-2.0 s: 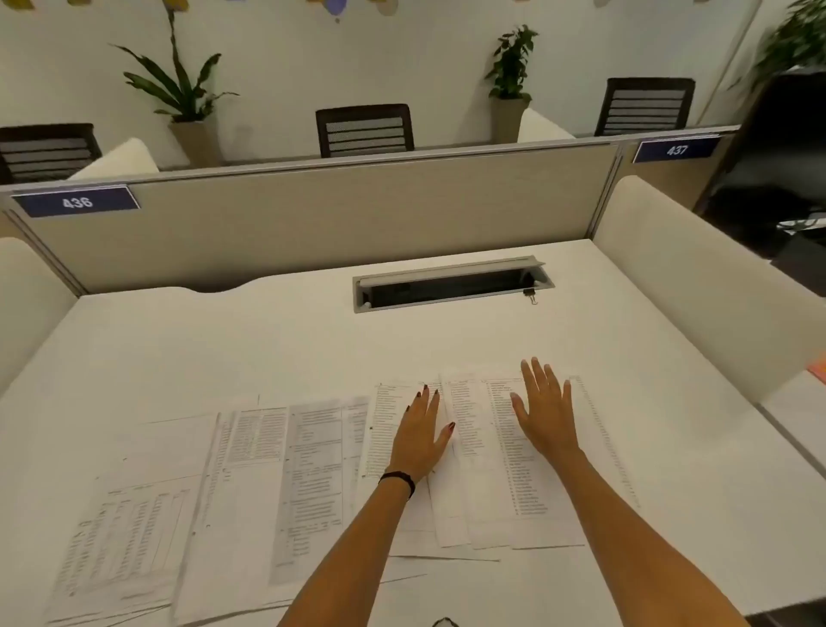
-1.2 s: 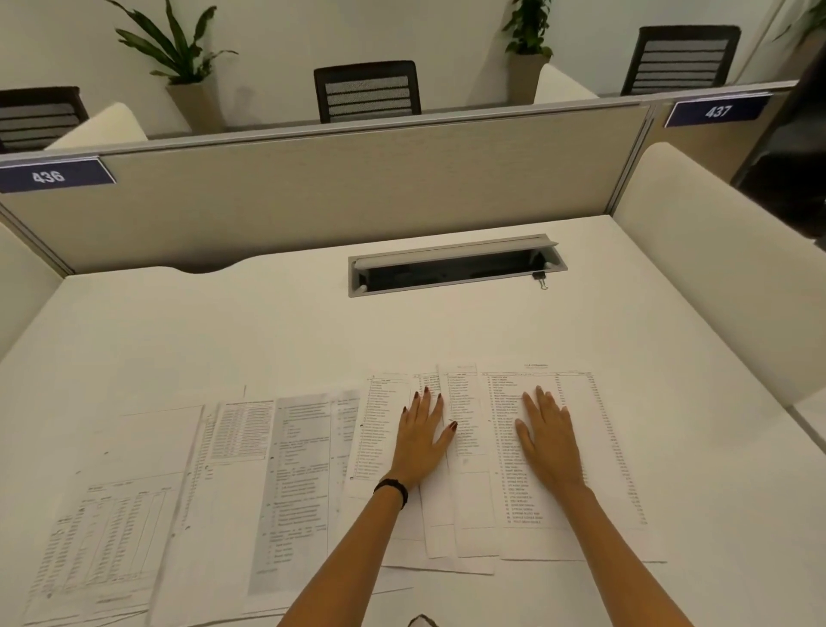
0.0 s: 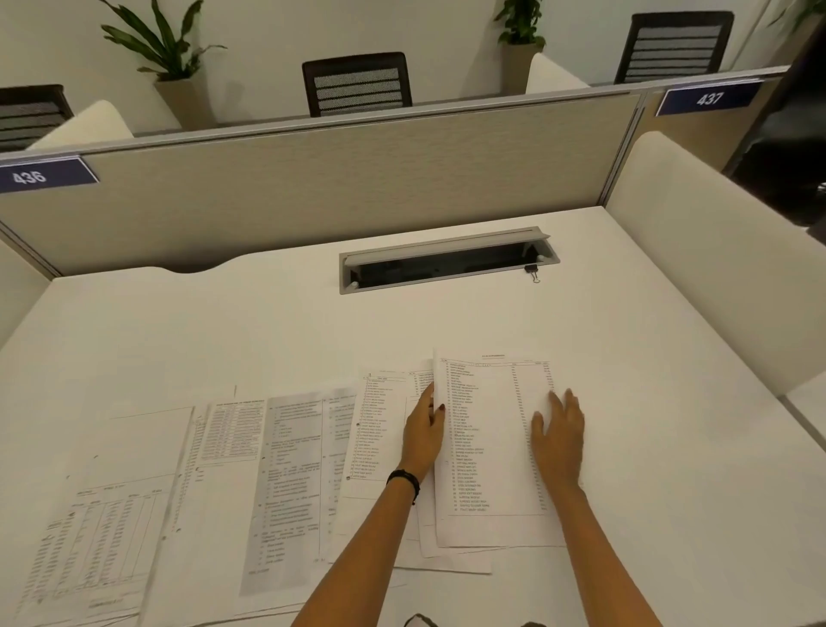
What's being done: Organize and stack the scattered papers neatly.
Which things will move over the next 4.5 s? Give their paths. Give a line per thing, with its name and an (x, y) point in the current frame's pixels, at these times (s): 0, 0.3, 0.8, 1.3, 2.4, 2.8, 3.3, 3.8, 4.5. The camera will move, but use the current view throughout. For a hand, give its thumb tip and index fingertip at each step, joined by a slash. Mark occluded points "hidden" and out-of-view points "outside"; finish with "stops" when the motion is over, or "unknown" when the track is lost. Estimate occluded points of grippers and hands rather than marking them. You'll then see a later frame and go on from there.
paper stack with printed list on top: (501, 447) (502, 447) (502, 431) (511, 435) (487, 458) (472, 459) (471, 425) (486, 344) (490, 365)
left hand: (442, 406)/(437, 380) (454, 410)/(435, 383) (453, 394)/(443, 372) (452, 398)/(439, 376) (405, 412)/(390, 383) (422, 405)/(404, 382) (436, 375)/(419, 353) (425, 322)/(419, 311) (428, 350)/(418, 334)
right hand: (538, 415)/(553, 395) (557, 415)/(567, 395) (551, 403)/(570, 383) (554, 403)/(554, 396) (530, 430)/(548, 400) (511, 431)/(529, 402) (525, 401)/(544, 382) (548, 354)/(555, 338) (527, 376)/(532, 373)

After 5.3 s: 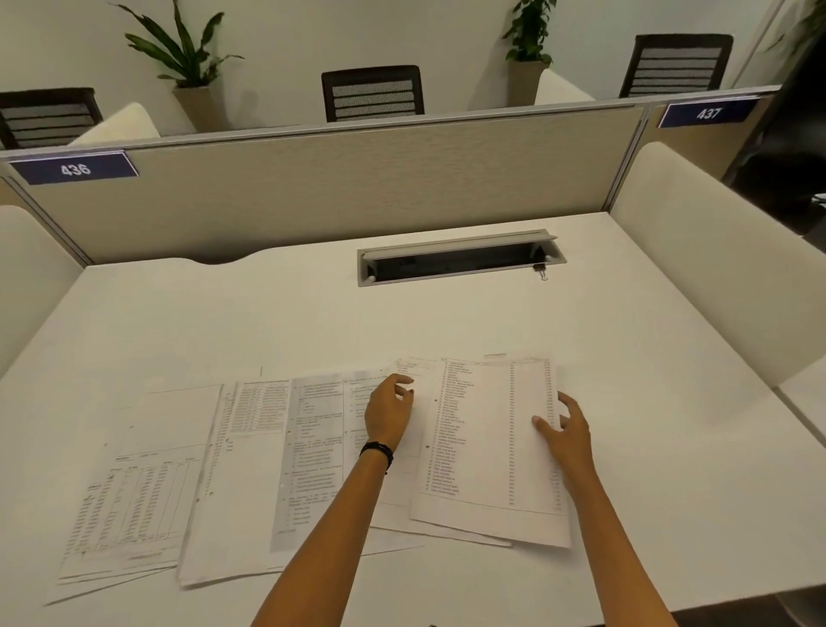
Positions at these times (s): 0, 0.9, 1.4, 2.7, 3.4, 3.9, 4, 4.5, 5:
paper stack with printed list on top: (493, 446) (454, 444) (448, 446) (443, 351) (442, 348) (442, 350) (442, 355) (422, 393) (420, 455)
left hand: (409, 391)/(412, 383) (408, 405)/(392, 388) (403, 410)/(395, 394) (380, 350)/(372, 334) (379, 353)/(370, 341) (379, 355)/(370, 343) (378, 355)/(372, 343) (365, 355)/(353, 336) (353, 418)/(352, 403)
right hand: (534, 416)/(553, 394) (493, 436)/(505, 408) (494, 433)/(505, 406) (489, 365)/(490, 352) (488, 362)/(490, 350) (483, 362)/(487, 352) (482, 365)/(487, 355) (471, 365)/(488, 345) (466, 420)/(478, 403)

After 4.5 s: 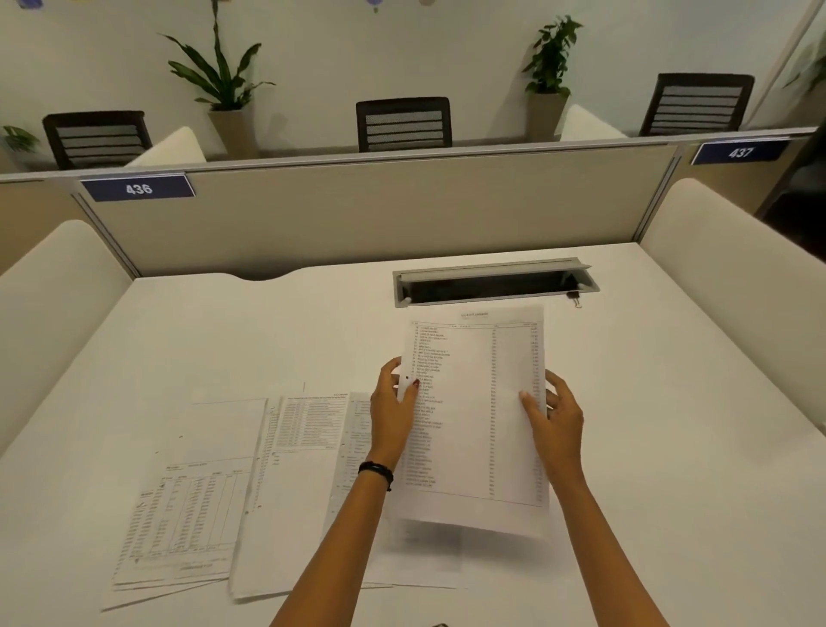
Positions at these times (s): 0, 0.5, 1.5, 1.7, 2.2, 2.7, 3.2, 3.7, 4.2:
paper stack with printed list on top: (472, 416) (464, 478) (437, 490) (425, 491) (421, 492) (416, 472) (425, 383) (434, 378) (426, 387)
gray shaded printed sheet: (368, 472) (368, 472) (364, 470) (362, 419) hidden hidden hidden hidden hidden
left hand: (417, 376)/(404, 356) (398, 438)/(395, 423) (362, 443)/(360, 432) (366, 435)/(347, 422) (374, 434)/(357, 425) (380, 415)/(373, 398) (365, 357)/(358, 345) (372, 373)/(369, 360) (368, 377)/(364, 365)
right hand: (522, 390)/(538, 371) (511, 445)/(521, 428) (485, 465)/(493, 436) (473, 467)/(480, 437) (470, 465)/(477, 435) (466, 457)/(483, 428) (483, 391)/(494, 374) (478, 396)/(483, 383) (476, 397)/(479, 392)

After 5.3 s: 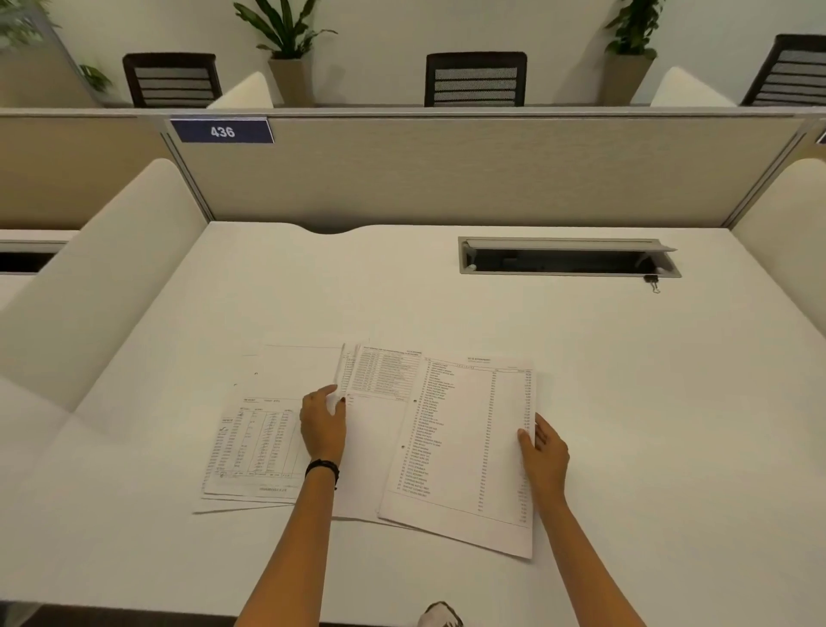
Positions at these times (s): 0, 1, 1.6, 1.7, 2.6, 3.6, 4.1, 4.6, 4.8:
paper stack with printed list on top: (467, 447) (437, 445) (445, 422) (448, 414) (474, 338) (478, 342) (457, 364) (440, 425) (439, 435)
white sheets with small gray table: (374, 433) (380, 372) hidden hidden hidden hidden hidden hidden hidden
left hand: (342, 399)/(334, 389) (380, 396)/(377, 387) (401, 387)/(399, 374) (402, 377)/(401, 365) (427, 328)/(411, 306) (425, 336)/(414, 323) (408, 334)/(396, 320) (403, 385)/(393, 371) (399, 396)/(389, 381)
right hand: (521, 431)/(530, 411) (493, 432)/(511, 406) (495, 418)/(520, 390) (501, 411)/(529, 386) (518, 343)/(519, 332) (518, 355)/(518, 352) (506, 358)/(510, 349) (488, 405)/(495, 393) (487, 413)/(499, 399)

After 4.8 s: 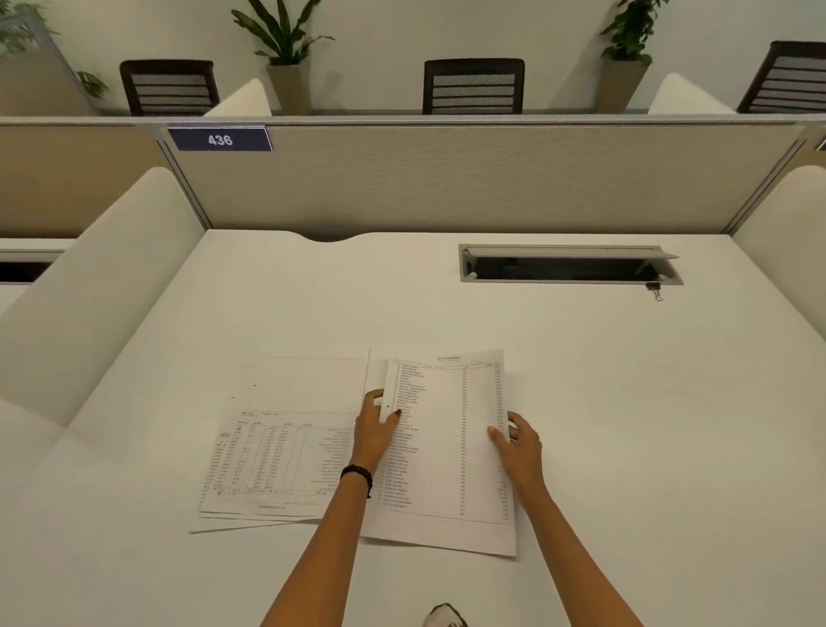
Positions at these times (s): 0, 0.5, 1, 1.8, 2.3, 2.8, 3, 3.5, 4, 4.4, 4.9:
paper stack with printed list on top: (441, 449) (448, 450) (456, 442) (459, 444) (441, 437) (442, 434) (430, 437) (434, 434) (436, 426) (454, 351) (462, 341)
white sheets with wide table: (289, 433) (289, 433) (307, 433) (356, 435) (365, 431) (366, 427) hidden hidden hidden hidden hidden
left hand: (401, 409)/(390, 393) (281, 409)/(263, 394) (296, 420)/(251, 407) (336, 411)/(314, 401) (358, 410)/(342, 398) (372, 408)/(353, 394) (380, 407)/(361, 392) (381, 404)/(367, 394) (393, 393)/(390, 380) (399, 338)/(398, 327) (411, 323)/(400, 304)
right hand: (491, 426)/(502, 410) (496, 428)/(508, 408) (502, 425)/(511, 409) (506, 427)/(521, 407) (489, 430)/(504, 401) (478, 427)/(492, 400) (472, 424)/(483, 396) (472, 422)/(487, 395) (483, 415)/(498, 388) (505, 356)/(510, 344) (503, 335)/(508, 327)

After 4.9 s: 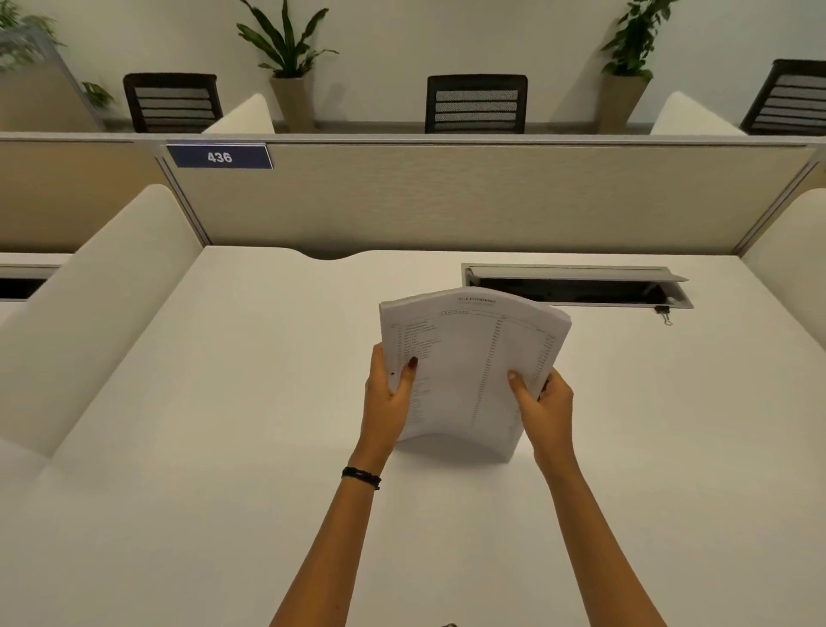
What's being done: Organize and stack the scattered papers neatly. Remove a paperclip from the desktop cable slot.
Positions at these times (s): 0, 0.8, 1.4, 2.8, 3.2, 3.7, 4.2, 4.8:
paper stack with printed list on top: (467, 375) (466, 378) (416, 457) (412, 476) (394, 464) stops
left hand: (413, 358)/(402, 337) (401, 372)/(401, 359) (369, 415)/(365, 408) (394, 410)/(388, 385) (501, 411)/(506, 394) (538, 398)/(531, 371) (547, 378)/(535, 351) (545, 371)/(536, 345)
right hand: (510, 370)/(515, 361) (511, 389)/(511, 383) (461, 437)/(464, 422) (528, 440)/(517, 429) (592, 430)/(579, 416) (631, 422)/(620, 399) (649, 354)/(659, 340) (640, 313)/(648, 301)

